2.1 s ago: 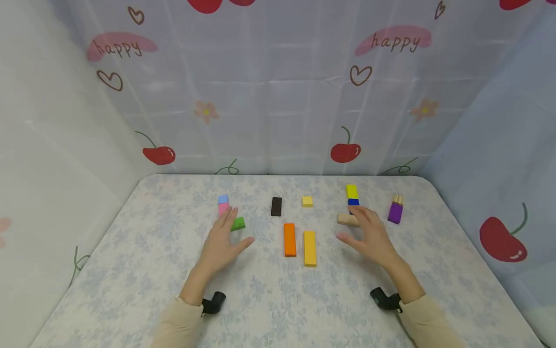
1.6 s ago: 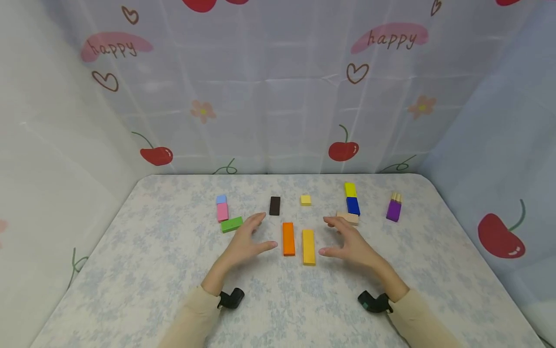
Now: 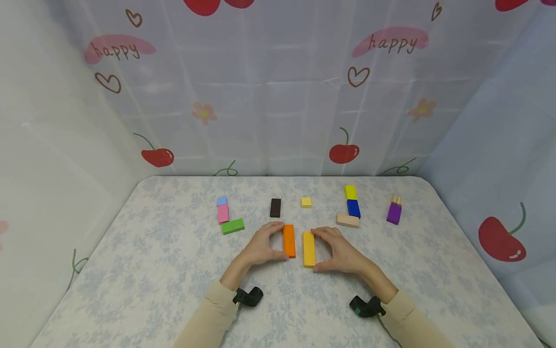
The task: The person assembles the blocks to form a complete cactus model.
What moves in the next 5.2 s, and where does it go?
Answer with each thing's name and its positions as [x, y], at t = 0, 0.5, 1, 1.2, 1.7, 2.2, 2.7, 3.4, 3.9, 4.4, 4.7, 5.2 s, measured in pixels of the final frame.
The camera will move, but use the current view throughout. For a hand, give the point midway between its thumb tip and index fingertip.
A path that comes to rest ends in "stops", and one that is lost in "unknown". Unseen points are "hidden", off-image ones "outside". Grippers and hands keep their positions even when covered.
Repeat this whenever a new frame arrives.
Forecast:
long orange block: [289, 241] [289, 241] [289, 245] [288, 248] [293, 264] [296, 279] [299, 283] stops
long golden yellow block: [309, 248] [310, 249] [311, 248] [311, 243] [306, 233] [302, 232] [298, 239] [296, 243] stops
left hand: [290, 240] [290, 241] [290, 244] [289, 247] [293, 263] [297, 277] [300, 282] [300, 283] [300, 283] [300, 283] [300, 283] [299, 270]
right hand: [313, 249] [313, 249] [314, 248] [314, 242] [309, 233] [305, 231] [301, 238] stops

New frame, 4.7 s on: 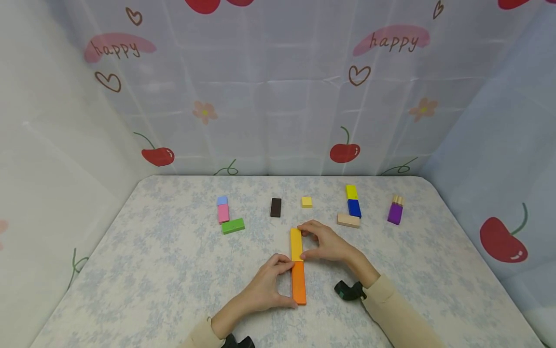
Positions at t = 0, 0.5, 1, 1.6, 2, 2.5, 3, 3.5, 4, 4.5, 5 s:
small pale yellow cube: [307, 202] [307, 202] [307, 202] [307, 202] [307, 202] [306, 202] [306, 202] [304, 205] [300, 212] [297, 220] [295, 222]
left hand: [301, 283] [299, 270] stops
right hand: [299, 242] [300, 239] [308, 222] [311, 200] [311, 198] [311, 199] [311, 201] [310, 203] [305, 211] [301, 219] [300, 221]

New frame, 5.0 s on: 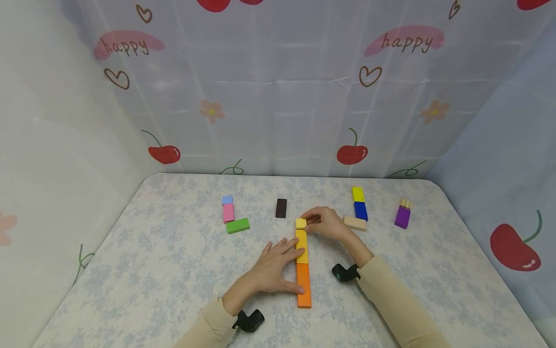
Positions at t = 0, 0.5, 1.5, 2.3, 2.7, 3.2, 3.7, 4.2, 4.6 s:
right hand: [306, 223] [305, 225] [316, 221] [362, 216] [365, 221] [365, 224] [365, 224] [363, 223] [354, 223]

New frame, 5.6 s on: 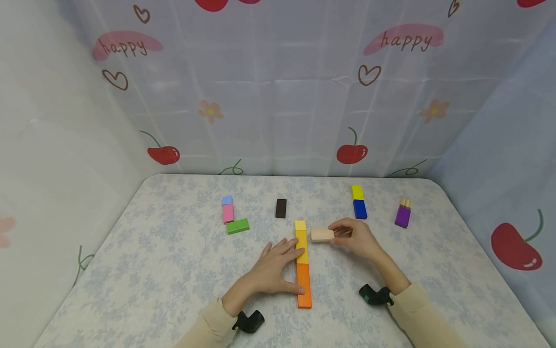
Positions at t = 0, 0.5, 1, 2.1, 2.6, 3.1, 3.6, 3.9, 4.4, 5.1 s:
dark blue block: [360, 209] [360, 209] [360, 209] [360, 209] [360, 209] [360, 209] [358, 208] [356, 209] [356, 209] [343, 213]
right hand: [332, 235] [329, 237] [328, 239] [331, 235] [354, 215] [365, 205] [362, 206] [362, 208] [361, 209] [348, 212]

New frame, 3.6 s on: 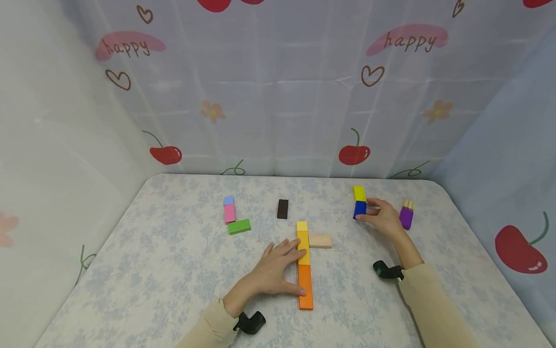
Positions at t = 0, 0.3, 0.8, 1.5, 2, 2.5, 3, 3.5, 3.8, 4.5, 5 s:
dark blue block: [361, 210] [358, 210] [358, 211] [345, 214] [332, 220] [328, 224] stops
right hand: [364, 207] [364, 210] [364, 210] [350, 213] [338, 219] [333, 223] [333, 225] [333, 226] [332, 226] [342, 216] [358, 195]

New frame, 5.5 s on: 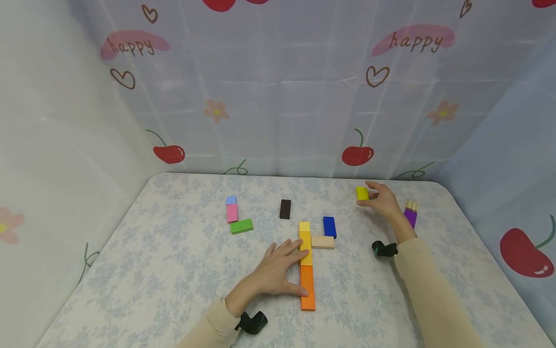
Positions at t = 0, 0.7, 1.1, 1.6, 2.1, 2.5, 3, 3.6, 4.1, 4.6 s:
short lemon yellow block: [362, 195] [360, 196] [360, 195] [360, 196] [352, 196] [341, 198] [331, 203] [328, 207] stops
right hand: [365, 192] [365, 196] [365, 195] [366, 196] [358, 196] [347, 198] [336, 202] [333, 206] stops

